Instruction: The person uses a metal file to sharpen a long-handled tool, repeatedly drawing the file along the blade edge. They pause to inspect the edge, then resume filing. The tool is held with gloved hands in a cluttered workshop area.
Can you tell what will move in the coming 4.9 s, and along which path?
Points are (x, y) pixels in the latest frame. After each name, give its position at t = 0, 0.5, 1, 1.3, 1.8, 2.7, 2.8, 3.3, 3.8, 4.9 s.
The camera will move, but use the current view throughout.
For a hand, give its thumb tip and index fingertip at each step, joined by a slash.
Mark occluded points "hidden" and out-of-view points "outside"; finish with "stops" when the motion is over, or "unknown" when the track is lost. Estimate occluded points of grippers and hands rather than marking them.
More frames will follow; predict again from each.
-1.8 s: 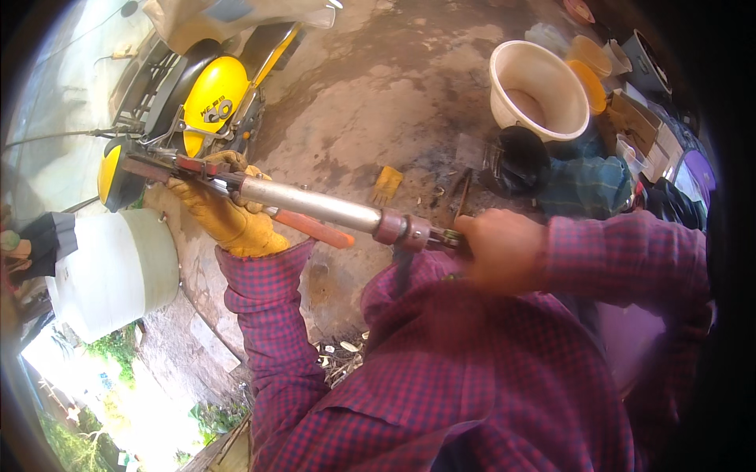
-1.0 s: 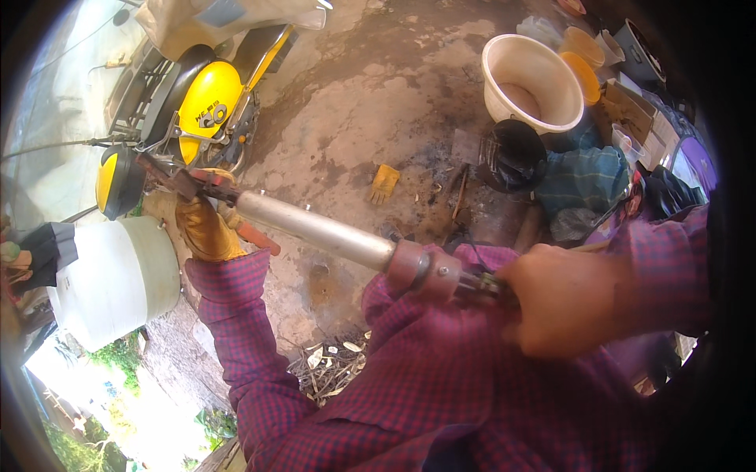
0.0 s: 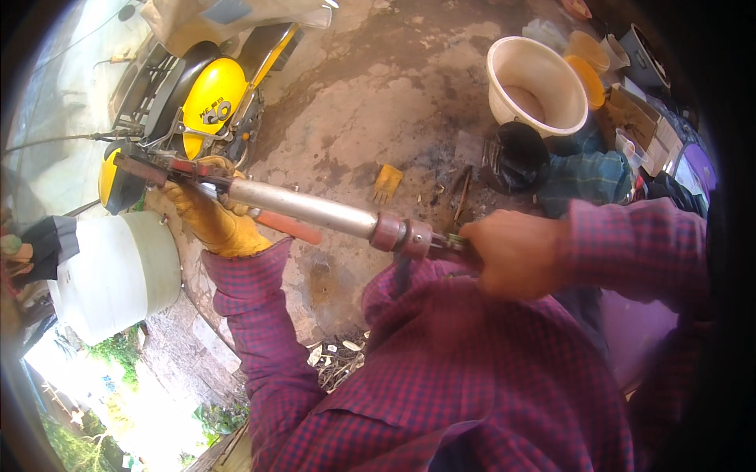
orange-handled long pruner: (242, 210) (227, 207) (241, 207) (245, 210) (263, 210) (296, 191) (317, 189) (400, 205) (454, 155) (414, 160)
red-handled long pruner: (352, 221) (368, 234) (382, 234) (376, 238) (351, 204) (457, 168) (477, 171) (511, 190) stops
left hand: (163, 188)/(199, 158) (177, 177)/(216, 168) (189, 169)/(229, 165) (199, 168)/(232, 166) (165, 178)/(223, 157) (232, 150)/(273, 155) (261, 145)/(292, 154) (374, 149)/(373, 158) (411, 98)/(413, 100) (346, 117)/(368, 107)
right hand: (488, 269)/(491, 269) (545, 310)/(547, 288) (527, 301)/(527, 292) (512, 300)/(510, 296) (457, 242)/(455, 236) (477, 228)/(490, 221) (488, 222)/(500, 219) (505, 216)/(512, 219) (494, 183)/(484, 180) (487, 235)/(452, 219)

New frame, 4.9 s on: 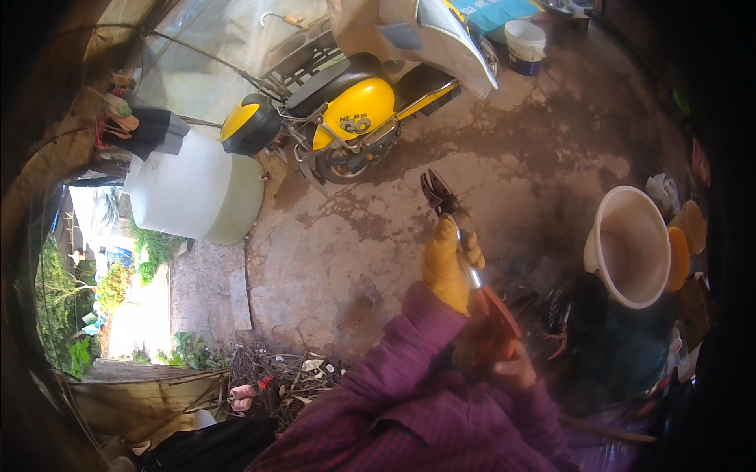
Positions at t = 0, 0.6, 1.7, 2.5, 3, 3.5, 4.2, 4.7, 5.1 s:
orange-handled long pruner: (475, 278) (482, 283) (521, 274) (556, 276) (582, 262) (590, 295) (576, 296) (594, 316) (598, 324)
bunch of red and black gloves: (649, 401) (649, 401) (649, 401) (649, 401) (649, 401) (649, 401) (657, 387) (637, 426) (650, 404)
left hand: (444, 217)/(466, 215) (458, 220)/(474, 227) (480, 327)/(486, 315) (502, 355)/(499, 351) (510, 312)/(509, 306) (582, 304)/(573, 308) (588, 290)/(572, 300) (605, 310)/(584, 320) (608, 310)/(597, 320)
right hand: (491, 367)/(478, 337) (487, 354)/(488, 319) (492, 334)/(492, 330) (523, 309)/(519, 314) (533, 326)/(530, 329) (540, 352)/(569, 327) (641, 398)/(654, 397) (631, 431)/(632, 426) (639, 413)/(641, 418)

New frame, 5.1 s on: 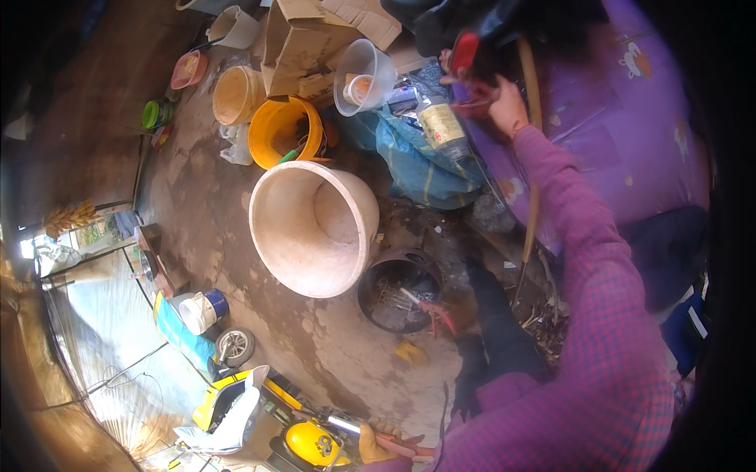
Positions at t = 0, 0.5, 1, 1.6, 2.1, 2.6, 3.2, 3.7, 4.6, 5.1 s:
orange-handled long pruner: (373, 434) (373, 428) (372, 422) (347, 452) (340, 441) (353, 442) (328, 467) outside outside (328, 467)
bunch of red and black gloves: (468, 77) (460, 111) stops
left hand: (360, 424)/(374, 421) (365, 395)/(385, 394) (360, 397)/(373, 388) (393, 460)/(390, 445) (392, 429)/(393, 422) (405, 455)/(404, 445) (373, 455)/(380, 434) outside/(395, 471) outside/(375, 462) outside/(361, 463)
right hand: (488, 96)/(492, 76) (447, 217)/(442, 190) (396, 434)/(370, 412) (384, 456)/(376, 442) (391, 464)/(389, 445) (403, 461)/(396, 439) outside outside outside/(368, 460) outside/(346, 456)

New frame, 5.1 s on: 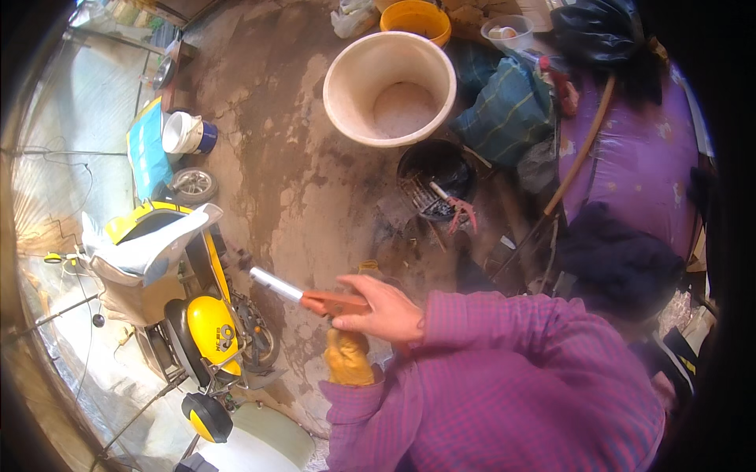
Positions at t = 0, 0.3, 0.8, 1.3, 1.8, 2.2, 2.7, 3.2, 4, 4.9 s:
orange-handled long pruner: (301, 297) (260, 293) (198, 281) (167, 180) (180, 82) (199, 21) outside outside outside outside
green-handled hand tool: hidden hidden hidden hidden hidden (405, 41) (405, 41) (405, 41) (405, 41) (414, 58)
left hand: (338, 325)/(346, 316) (306, 326)/(313, 318) (245, 300)/(246, 292) (192, 198)/(200, 197) (186, 112)/(197, 113) (200, 52)/(210, 56) outside outside outside (272, 2)/(275, 5)
right hand: (341, 323)/(343, 284) (279, 323)/(284, 299) (233, 306)/(239, 274) (197, 200)/(213, 193) (173, 100)/(191, 101) (193, 39)/(205, 42) outside outside outside (392, 62)/(393, 60)

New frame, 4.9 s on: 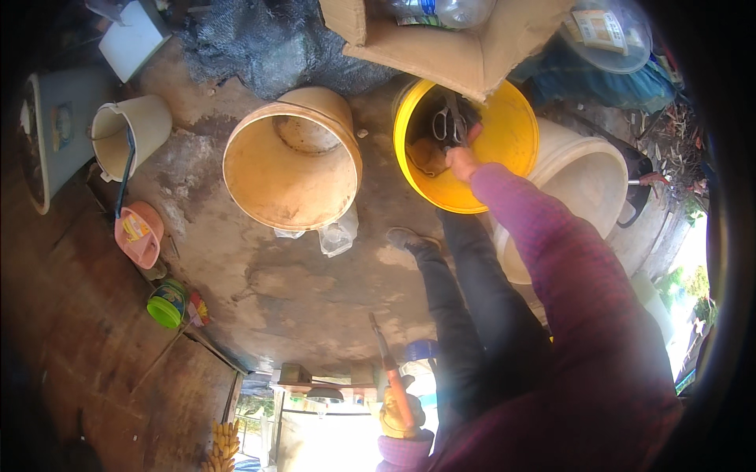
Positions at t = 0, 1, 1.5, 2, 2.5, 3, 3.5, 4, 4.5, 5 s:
orange-handled long pruner: (391, 368) (401, 372) (421, 361) (477, 236) (462, 155) (462, 155) hidden hidden hidden hidden
green-handled hand tool: (457, 132) (472, 160) (472, 160) (472, 160) hidden hidden hidden hidden hidden hidden
brown rag: (426, 157) (462, 109) (471, 109) (471, 109) (471, 109) hidden hidden hidden hidden hidden
wooden door: hidden hidden hidden hidden hidden outside outside outside outside (160, 434)
left hand: (410, 395)/(406, 385) (417, 389)/(413, 382) (444, 392)/(445, 379) (460, 398)/(448, 375) (433, 426)/(428, 425) (370, 438)/(372, 427) (323, 445)/(322, 435) (284, 439)/(286, 431) (222, 444)/(221, 439) (173, 432)/(172, 427)
right hand: (452, 167)/(447, 164) (487, 122)/(481, 107) (455, 303)/(444, 286) (490, 261)/(467, 228) (497, 169)/(489, 152) (444, 262)/(437, 246) (348, 308)/(347, 297) (252, 356)/(255, 355) (221, 372)/(223, 370) (206, 343)/(209, 342)

